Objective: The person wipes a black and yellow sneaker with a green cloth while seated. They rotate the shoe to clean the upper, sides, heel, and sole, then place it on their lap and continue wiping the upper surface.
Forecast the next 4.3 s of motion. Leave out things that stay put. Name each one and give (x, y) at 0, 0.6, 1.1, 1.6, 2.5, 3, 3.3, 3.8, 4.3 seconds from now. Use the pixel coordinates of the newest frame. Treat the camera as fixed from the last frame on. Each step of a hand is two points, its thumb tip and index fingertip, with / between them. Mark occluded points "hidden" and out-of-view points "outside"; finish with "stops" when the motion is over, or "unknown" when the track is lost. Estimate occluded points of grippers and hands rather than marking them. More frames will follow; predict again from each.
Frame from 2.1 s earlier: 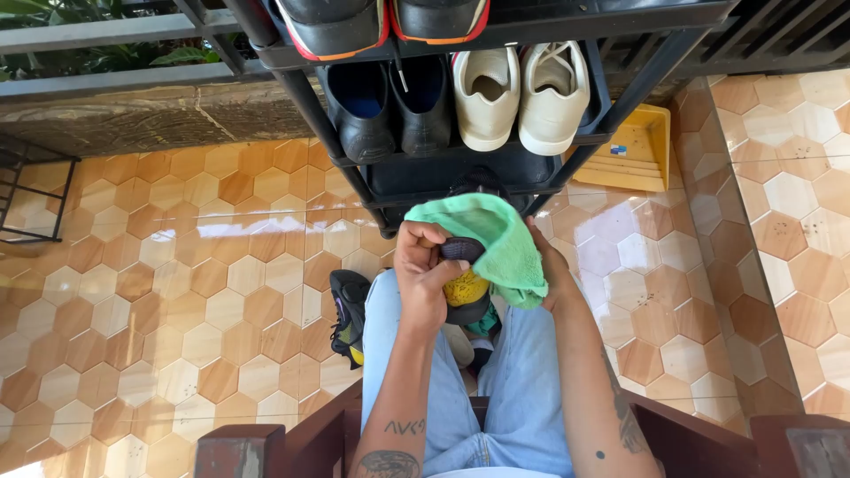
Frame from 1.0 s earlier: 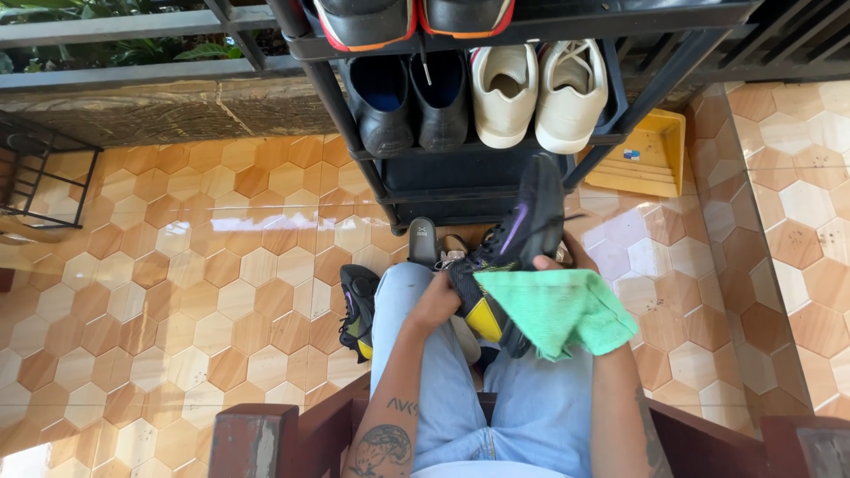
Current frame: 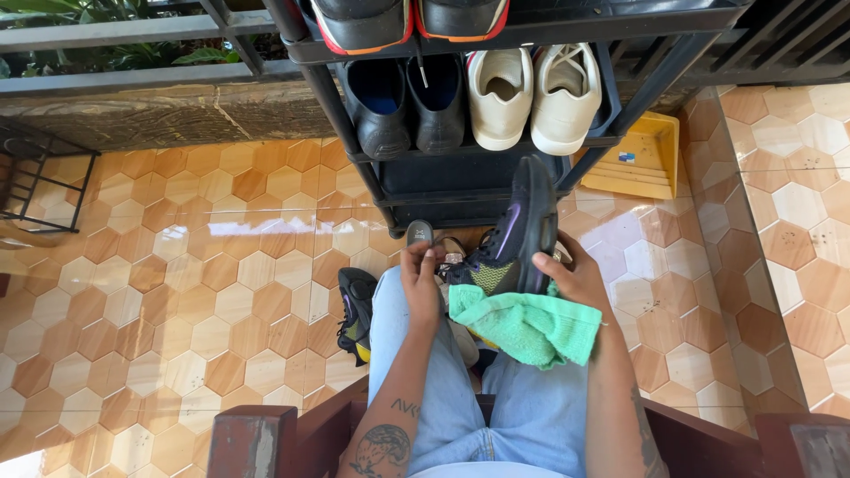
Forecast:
black and yellow sneaker: (515, 250) (518, 245) (501, 250) (521, 294) (528, 325) (535, 327) (528, 326) (498, 298) (512, 271)
green cloth: (529, 325) (532, 322) (614, 314) (770, 309) (577, 299) (575, 299) (565, 289) (556, 281) (496, 298)
left hand: (429, 254)/(429, 246) (459, 278)/(462, 263) (453, 276)/(450, 255) (474, 293)/(478, 263) (464, 269)/(457, 272) (518, 329)/(501, 310) (506, 326)/(503, 309) (466, 300)/(469, 290) (463, 303)/(468, 296)
right hand: (531, 254)/(552, 231) (545, 252)/(550, 224) (810, 232)/(730, 241) outside/(848, 271) (576, 242)/(576, 258) (571, 243)/(571, 256) (534, 278)/(543, 267) (568, 249)/(570, 254) (478, 322)/(471, 309)

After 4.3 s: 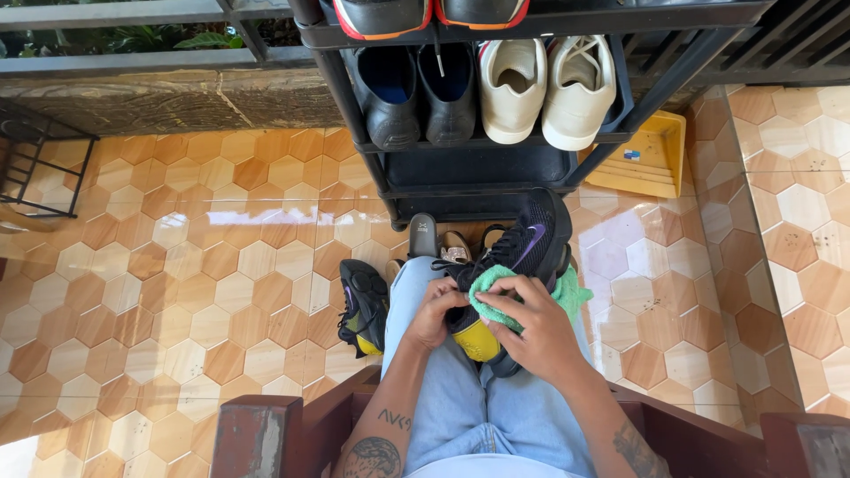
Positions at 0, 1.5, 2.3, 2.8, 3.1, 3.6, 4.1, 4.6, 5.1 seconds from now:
black and yellow sneaker: (518, 266) (511, 273) (510, 275) (509, 275) (511, 275) (515, 267) (485, 286) stops
green cloth: (505, 292) (509, 276) (519, 282) (520, 290) (523, 290) (523, 284) (558, 279) (565, 282) (565, 281)
left hand: (469, 297)/(473, 290) (461, 266)/(458, 302) (461, 266)/(457, 302) (459, 265)/(456, 304) (461, 265)/(457, 302) (498, 310)/(497, 299) (477, 274)/(495, 281) stops
right hand: (487, 316)/(480, 302) (501, 287)/(488, 278) (503, 289)/(495, 276) (503, 299)/(497, 292) (510, 295)/(501, 295) (505, 282)/(498, 277) (495, 285)/(485, 280) (495, 299)/(489, 295) (496, 297)/(492, 292)

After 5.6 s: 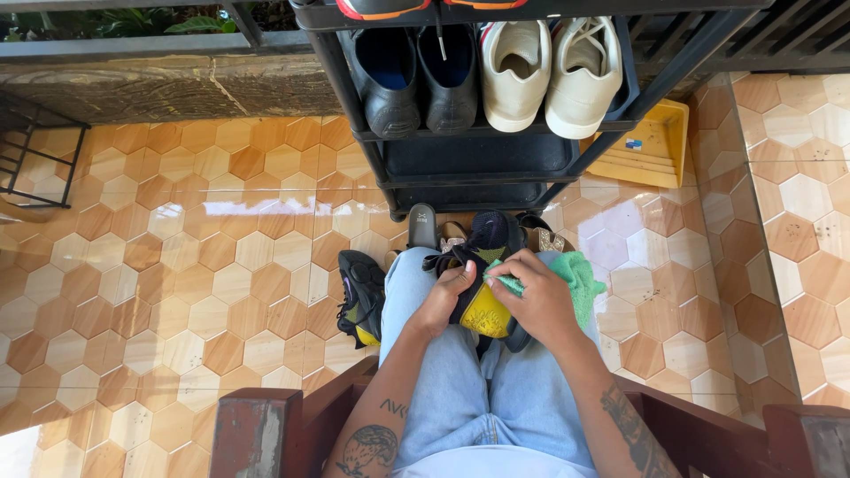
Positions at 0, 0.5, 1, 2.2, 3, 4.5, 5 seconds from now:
black and yellow sneaker: (486, 279) (485, 278) (486, 277) (496, 258) (491, 260) (485, 278) (485, 280)
green cloth: (568, 276) (566, 275) (568, 275) (571, 275) (546, 315) (565, 315) (566, 311)
left hand: (478, 267)/(497, 275) (478, 267)/(496, 278) (479, 261)/(497, 279) (497, 317)/(505, 308) (509, 323)/(520, 313) (513, 295)/(528, 287) (504, 290)/(529, 279)
right hand: (492, 283)/(490, 276) (491, 284)/(490, 280) (489, 285)/(487, 279) (568, 279)/(565, 268) (533, 328)/(520, 312) (552, 316)/(547, 305) (555, 323)/(549, 309)

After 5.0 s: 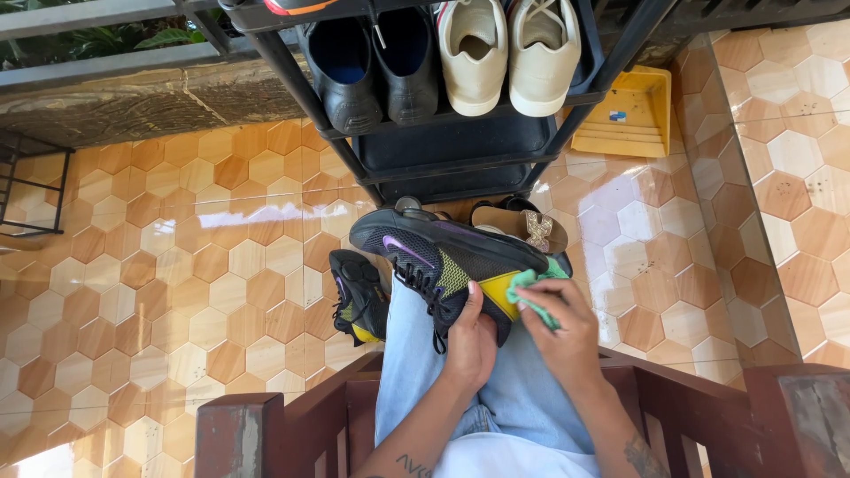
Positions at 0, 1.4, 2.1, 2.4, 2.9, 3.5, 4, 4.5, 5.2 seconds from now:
black and yellow sneaker: (454, 266) (452, 258) (451, 256) (452, 256) (450, 239) (448, 229) (449, 228) (457, 242) (484, 245)
green cloth: (535, 289) (545, 287) (541, 287) (539, 284) (497, 254) (492, 248) (497, 258) (579, 262) (549, 266)
left hand: (472, 274)/(499, 261) (465, 270)/(499, 260) (462, 265)/(492, 259) (463, 266)/(488, 261) (464, 243)/(499, 241) (444, 236)/(482, 253) (474, 243)/(477, 233) (438, 251)/(447, 228) (488, 280)/(471, 210)
right hand: (525, 303)/(517, 289) (502, 300)/(491, 297) (499, 294)/(492, 290) (495, 286)/(487, 285) (488, 252)/(481, 247) (498, 269)/(480, 256) (484, 261)/(472, 250) (616, 233)/(612, 222) (538, 244)/(565, 204)

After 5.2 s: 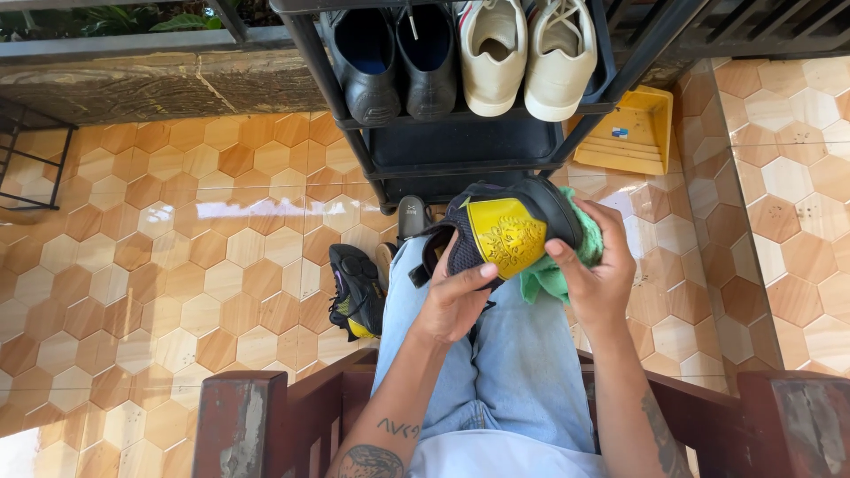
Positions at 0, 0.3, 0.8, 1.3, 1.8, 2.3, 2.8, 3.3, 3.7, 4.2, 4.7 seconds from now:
black and yellow sneaker: (498, 235) (494, 235) (473, 208) (483, 204) (489, 198) (483, 220) (490, 221) (494, 200) (494, 199) (477, 202) (461, 219)
green cloth: (560, 259) (557, 250) (520, 229) (513, 202) (516, 222) (502, 208) (518, 212) (527, 198) (535, 201) (566, 204) (513, 206)
left hand: (502, 268)/(487, 202) (492, 244)/(499, 213) (438, 210)/(478, 188) (452, 214)/(492, 187) (446, 235)/(490, 195) (463, 275)/(499, 210) (481, 272)/(509, 213) (486, 218)/(515, 183) (469, 191)/(514, 169) (474, 201)/(474, 175) (452, 213)/(453, 188)
right hand: (551, 237)/(579, 201) (549, 220)/(569, 195) (485, 248)/(476, 226) (481, 230)/(480, 190) (501, 276)/(509, 224) (486, 247)/(468, 225) (508, 237)/(494, 210) (502, 180)/(493, 169) (535, 151)/(526, 181) (659, 154)/(614, 156) (496, 217)/(487, 197)

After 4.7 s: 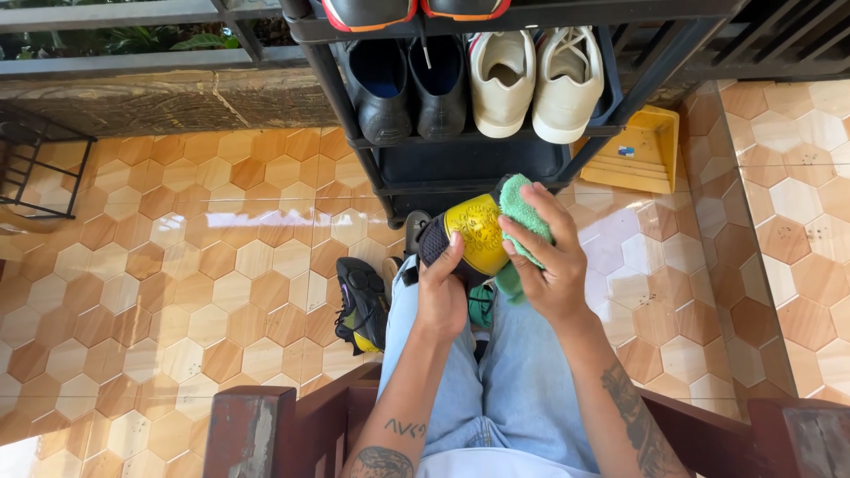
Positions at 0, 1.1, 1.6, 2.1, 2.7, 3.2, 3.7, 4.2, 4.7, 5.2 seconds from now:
black and yellow sneaker: (471, 239) (486, 242) (473, 265) (478, 266) (477, 275) (474, 269) (472, 270) (475, 269) (472, 267) (479, 271)
green cloth: (523, 228) (575, 241) (607, 262) (540, 279) (518, 250) (553, 288) (555, 293) (591, 275) (546, 279) (606, 287)
left hand: (463, 234)/(464, 208) (495, 254)/(496, 242) (477, 312)/(479, 311) (485, 314)/(481, 318) (485, 311)/(482, 312) (480, 310)/(481, 310) (484, 316)/(481, 315) (473, 269)/(479, 273) (488, 280)/(468, 266) (476, 311)/(474, 285)
right hand: (506, 239)/(498, 219) (614, 187)/(592, 174) (663, 231)/(658, 215) (524, 287)/(515, 276) (508, 253)/(500, 245) (518, 337)/(520, 335) (530, 356)/(529, 358) (629, 245)/(640, 229) (565, 279)/(572, 249) (619, 259)/(597, 253)

